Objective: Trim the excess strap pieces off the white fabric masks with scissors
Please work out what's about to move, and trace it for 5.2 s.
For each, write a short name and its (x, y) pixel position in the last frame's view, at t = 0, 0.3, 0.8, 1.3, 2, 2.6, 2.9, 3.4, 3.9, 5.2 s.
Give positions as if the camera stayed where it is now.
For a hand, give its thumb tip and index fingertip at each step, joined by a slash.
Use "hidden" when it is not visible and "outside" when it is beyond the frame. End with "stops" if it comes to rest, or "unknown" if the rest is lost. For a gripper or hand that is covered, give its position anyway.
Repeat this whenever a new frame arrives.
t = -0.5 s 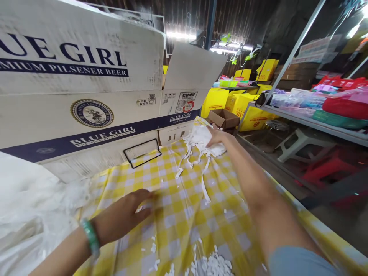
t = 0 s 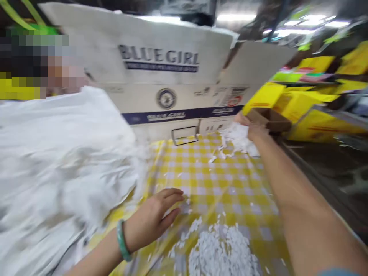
bunch of white fabric masks: (239, 138) (227, 153) (227, 153) (227, 153) hidden hidden hidden hidden hidden hidden
white fabric mask with straps: hidden (83, 197) (34, 213) (76, 218) (105, 231) (105, 231) (105, 231) (105, 231) (85, 251) outside
left hand: (176, 211)/(185, 205) (104, 256)/(119, 246) (37, 248)/outside outside outside outside outside outside outside outside
right hand: (234, 121)/(236, 116) (156, 167)/(146, 165) (36, 185)/(46, 186) unknown

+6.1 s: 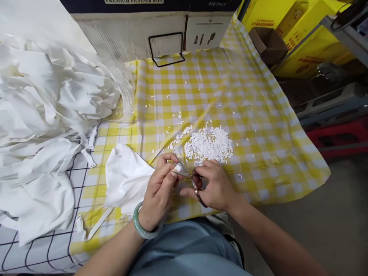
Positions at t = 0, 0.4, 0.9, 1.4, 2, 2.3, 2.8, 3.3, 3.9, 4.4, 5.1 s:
small copper-handled scissors: (193, 179) (193, 179) (195, 179) (206, 176) (182, 165) (158, 172) (139, 185) (140, 173) (176, 179) (181, 182) (186, 180)
white fabric mask with straps: (128, 178) (130, 177) (132, 177) (135, 176) (107, 173) (117, 168) (95, 178) (97, 177) (119, 173) (126, 173) (132, 174)
left hand: (176, 168)/(180, 183) (177, 168)/(181, 182) (182, 167)/(186, 181) (196, 168)/(196, 184) (75, 158)/(71, 158) (128, 200)/(127, 196) (106, 215)/(115, 221) (103, 202)/(123, 211) (152, 172)/(159, 189) (161, 173)/(166, 190) (171, 172)/(175, 189)
right hand: (179, 192)/(200, 188) (179, 191)/(201, 187) (183, 186)/(203, 187) (196, 181)/(213, 187) (164, 176)/(173, 167) (150, 183)/(149, 173) (127, 197)/(126, 190) (107, 193)/(120, 186) (162, 195)/(181, 186) (165, 196)/(187, 190) (173, 190)/(194, 191)

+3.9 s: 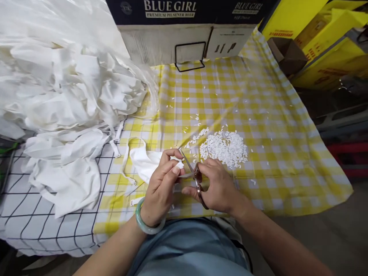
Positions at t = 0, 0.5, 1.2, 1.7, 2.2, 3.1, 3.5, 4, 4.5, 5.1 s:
small copper-handled scissors: (195, 175) (199, 179) (203, 178) (218, 180) (158, 152) (220, 123) (177, 145) (150, 152) (166, 174) (167, 141)
white fabric mask with straps: (148, 163) (152, 164) (155, 167) (164, 168) (148, 159) (216, 78) stops
white fabric mask with straps: hidden hidden hidden hidden hidden (52, 145) (51, 153) (30, 153) (49, 154) (65, 179)
left hand: (177, 165)/(182, 181) (184, 167)/(188, 184) (193, 168)/(195, 184) (209, 171)/(206, 188) (144, 156)/(144, 135) (157, 148)/(152, 137) (158, 159)/(161, 165) (154, 178)/(159, 179) (99, 148)/(101, 158) (88, 188)/(110, 187)
right hand: (182, 188)/(199, 183) (184, 190)/(204, 187) (191, 185)/(210, 190) (208, 186)/(222, 196) (153, 159)/(154, 151) (205, 127)/(212, 123) (165, 156)/(174, 148) (137, 169)/(149, 160) (153, 183)/(164, 175) (146, 151)/(157, 140)

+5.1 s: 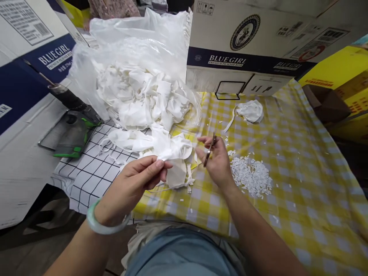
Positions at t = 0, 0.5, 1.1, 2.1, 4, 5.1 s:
small copper-handled scissors: (210, 150) (178, 168) (227, 195) (227, 193) (197, 143) (213, 167)
white fabric mask with straps: (170, 151) (169, 152) (199, 163) (206, 164) (183, 177) (185, 168)
left hand: (165, 162)/(171, 168) (150, 137)/(152, 149) (216, 176)/(217, 187) (223, 179)/(226, 191) (153, 174)/(152, 170) (194, 184)/(201, 192)
right hand: (193, 152)/(202, 146) (167, 178)/(179, 172) (216, 204)/(234, 205) (219, 199)/(236, 206) (190, 150)/(197, 150) (194, 167)/(203, 169)

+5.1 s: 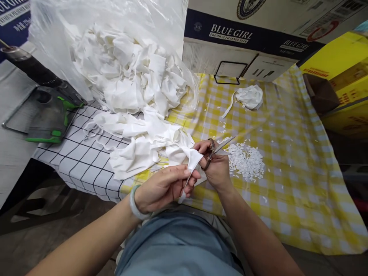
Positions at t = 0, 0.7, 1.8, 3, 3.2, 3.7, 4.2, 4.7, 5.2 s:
small copper-handled scissors: (213, 152) (224, 176) (229, 178) (323, 184) (310, 139) (266, 94) (196, 138) (196, 148) (214, 143)
white fabric mask with straps: (184, 152) (180, 151) (184, 155) (217, 183) (226, 168) (240, 91) (243, 93) stops
white fabric mask with straps: (154, 125) (154, 125) (154, 125) (154, 125) (154, 125) (154, 125) (161, 128) (161, 130) (197, 164)
left hand: (192, 169)/(199, 177) (214, 161)/(216, 174) (226, 166)/(229, 177) (210, 147)/(209, 159) (244, 145)/(256, 130) (213, 142)/(218, 139) (188, 139)/(188, 142) (189, 137)/(185, 138) (213, 163)/(222, 174)
right hand: (192, 152)/(202, 155) (209, 183)/(222, 180) (220, 183)/(235, 190) (231, 182)/(225, 174) (263, 138)/(268, 146) (256, 100)/(264, 105) (190, 147)/(194, 146) (194, 158)/(198, 154) (203, 157)/(213, 148)

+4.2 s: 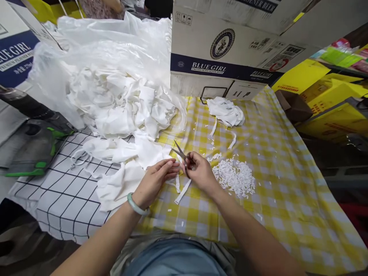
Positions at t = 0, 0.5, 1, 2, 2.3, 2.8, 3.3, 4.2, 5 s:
small copper-handled scissors: (185, 159) (186, 169) (199, 167) (178, 161) (208, 179) (217, 198) (217, 197) (238, 198) (230, 191)
white fabric mask with straps: (151, 152) (152, 153) (185, 189) (177, 196) (191, 206) (199, 200) (200, 198) (200, 202) (185, 200)
left hand: (176, 162)/(177, 164) (178, 159)/(175, 159) (196, 190)/(206, 200) (168, 182)/(179, 191) (189, 174)/(196, 184) (208, 185)/(213, 197) (210, 186)/(215, 195) (202, 186)/(202, 201) (179, 190)/(189, 190)
right hand: (180, 168)/(184, 167) (185, 179)/(188, 175) (188, 183)/(199, 171) (165, 173)/(171, 169) (193, 192)/(204, 189) (209, 209)/(224, 209) (209, 207)/(224, 209) (216, 217)/(227, 198) (206, 195)/(214, 194)

